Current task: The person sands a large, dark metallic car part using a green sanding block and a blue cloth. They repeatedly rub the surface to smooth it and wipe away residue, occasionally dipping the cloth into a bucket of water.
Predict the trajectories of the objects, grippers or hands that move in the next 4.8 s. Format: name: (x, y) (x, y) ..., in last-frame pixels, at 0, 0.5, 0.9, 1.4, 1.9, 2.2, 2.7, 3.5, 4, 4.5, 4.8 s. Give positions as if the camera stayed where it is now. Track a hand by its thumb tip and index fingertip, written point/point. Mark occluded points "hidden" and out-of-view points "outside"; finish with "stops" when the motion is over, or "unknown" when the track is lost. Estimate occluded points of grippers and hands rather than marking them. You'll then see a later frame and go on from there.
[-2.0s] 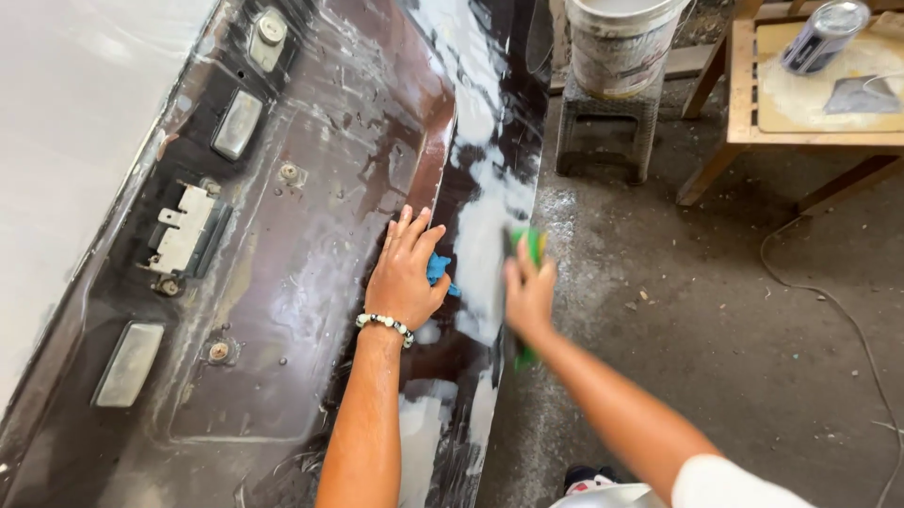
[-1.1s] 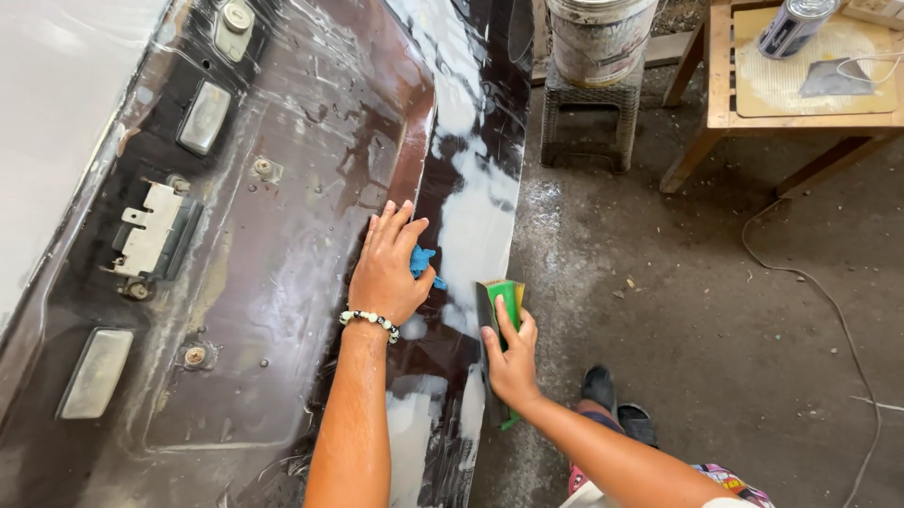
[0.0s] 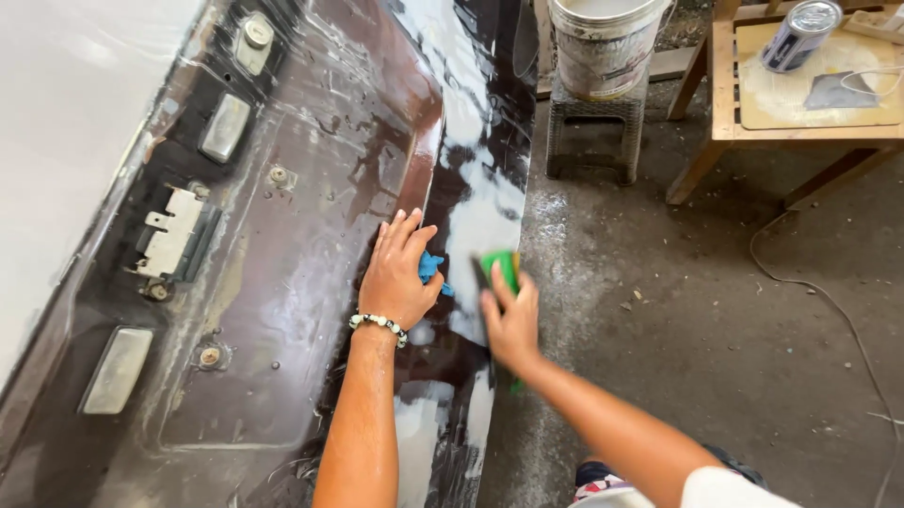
green sanding block: (504, 313) (497, 309) (470, 334) (531, 274) (445, 293) stops
blue cloth: (431, 270) (434, 263) (426, 260) (427, 263) (414, 249) stops
left hand: (436, 268)/(433, 226) (436, 265)/(432, 225) (433, 263)/(429, 219) (430, 259)/(433, 248) (438, 250)/(415, 212) (438, 252)/(420, 215) stops
right hand: (487, 288)/(498, 255) (476, 289)/(487, 256) (456, 308)/(463, 272) (515, 238)/(531, 216) (483, 293)/(485, 256) (481, 261)/(497, 226) (478, 300)/(501, 262) (508, 241)/(499, 249) (498, 250)/(517, 235) (477, 265)/(501, 232) (475, 309)/(491, 268)

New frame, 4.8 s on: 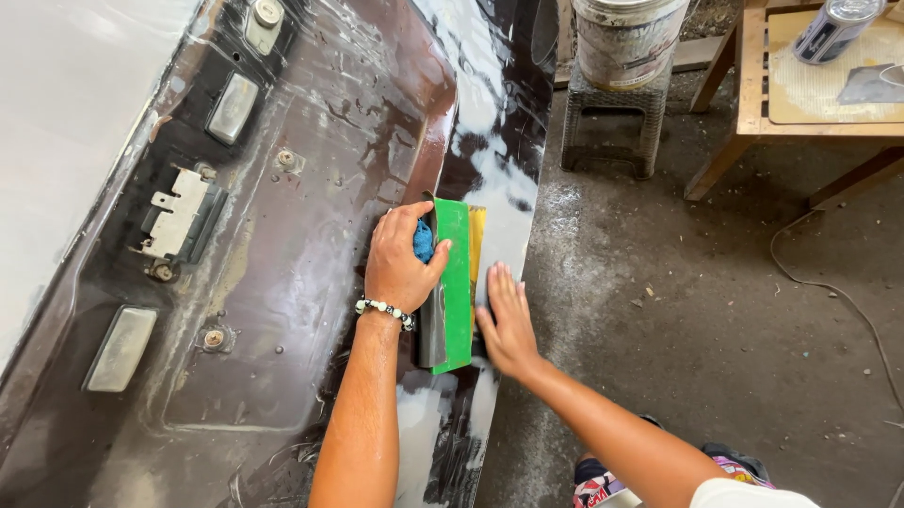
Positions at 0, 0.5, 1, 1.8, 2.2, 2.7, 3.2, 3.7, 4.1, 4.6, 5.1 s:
green sanding block: (451, 285) (449, 285) (451, 281) (454, 277) (454, 281) (473, 282) (490, 353) (516, 314) (533, 274) (528, 291) (522, 323)
right hand: (480, 305)/(496, 263) (488, 296)/(509, 257) (491, 292)/(511, 254) (493, 282)/(509, 247) (489, 311)/(501, 273) (458, 284)/(484, 219) (467, 337)/(486, 294) (493, 283)/(509, 248) (509, 237)/(525, 210) (504, 256)/(518, 228) (503, 281)/(516, 252)

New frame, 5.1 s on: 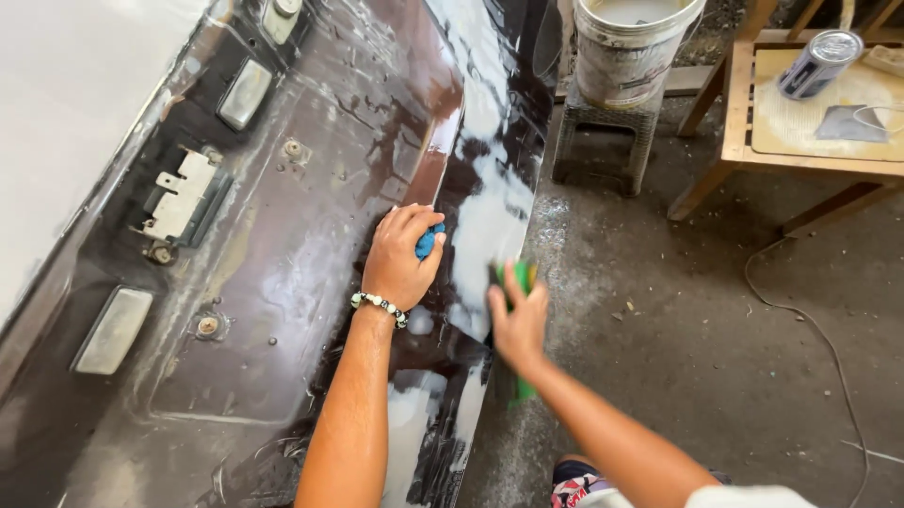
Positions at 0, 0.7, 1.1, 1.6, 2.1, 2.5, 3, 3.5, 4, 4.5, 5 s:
green sanding block: (514, 327) (518, 298) (514, 321) (519, 300) (521, 286) (512, 315) (518, 303) (522, 290) (523, 276) (522, 266) (507, 295)
right hand: (498, 284)/(512, 257) (495, 269)/(513, 237) (496, 282)/(521, 250) (499, 268)/(525, 235) (500, 258)/(526, 228) (492, 278)/(518, 245) (501, 262)/(528, 234) (501, 254)/(527, 225) (501, 248)/(527, 218) (502, 235)/(528, 206) (485, 266)/(507, 233)

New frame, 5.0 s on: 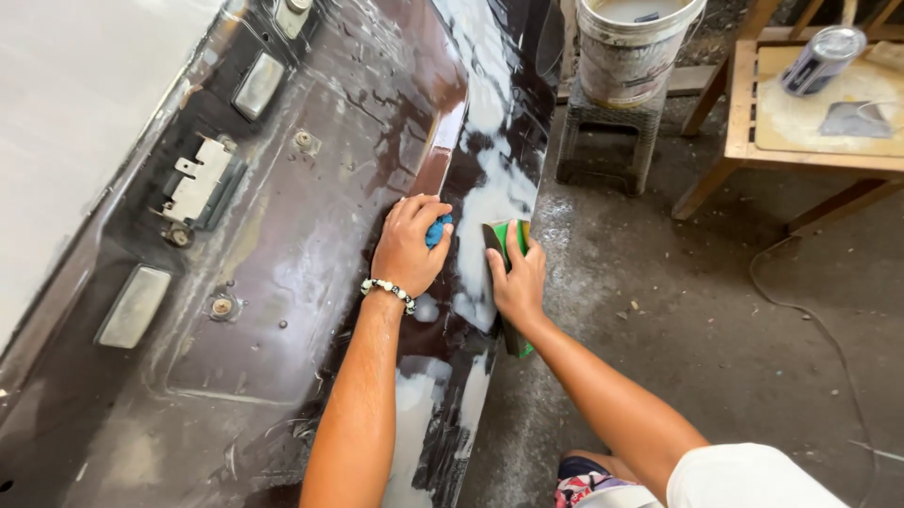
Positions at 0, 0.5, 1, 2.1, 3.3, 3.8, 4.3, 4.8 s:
green sanding block: (511, 286) (501, 268) (495, 284) (482, 308) (493, 272) (490, 236) (500, 199) (511, 202)
blue cloth: (436, 231) (438, 229) (438, 229) (433, 219) (466, 161) (429, 244) stops
left hand: (450, 227)/(449, 209) (449, 226)/(447, 208) (449, 225)/(441, 182) (435, 227)/(435, 176) (451, 151)/(453, 144) (427, 231)/(426, 199) stops
right hand: (490, 258)/(513, 226) (477, 239)/(496, 207) (469, 261)/(485, 226) (457, 278)/(467, 239) (469, 243)/(485, 206) (466, 200)/(482, 164) (474, 171)/(491, 138) (486, 167)/(501, 135)

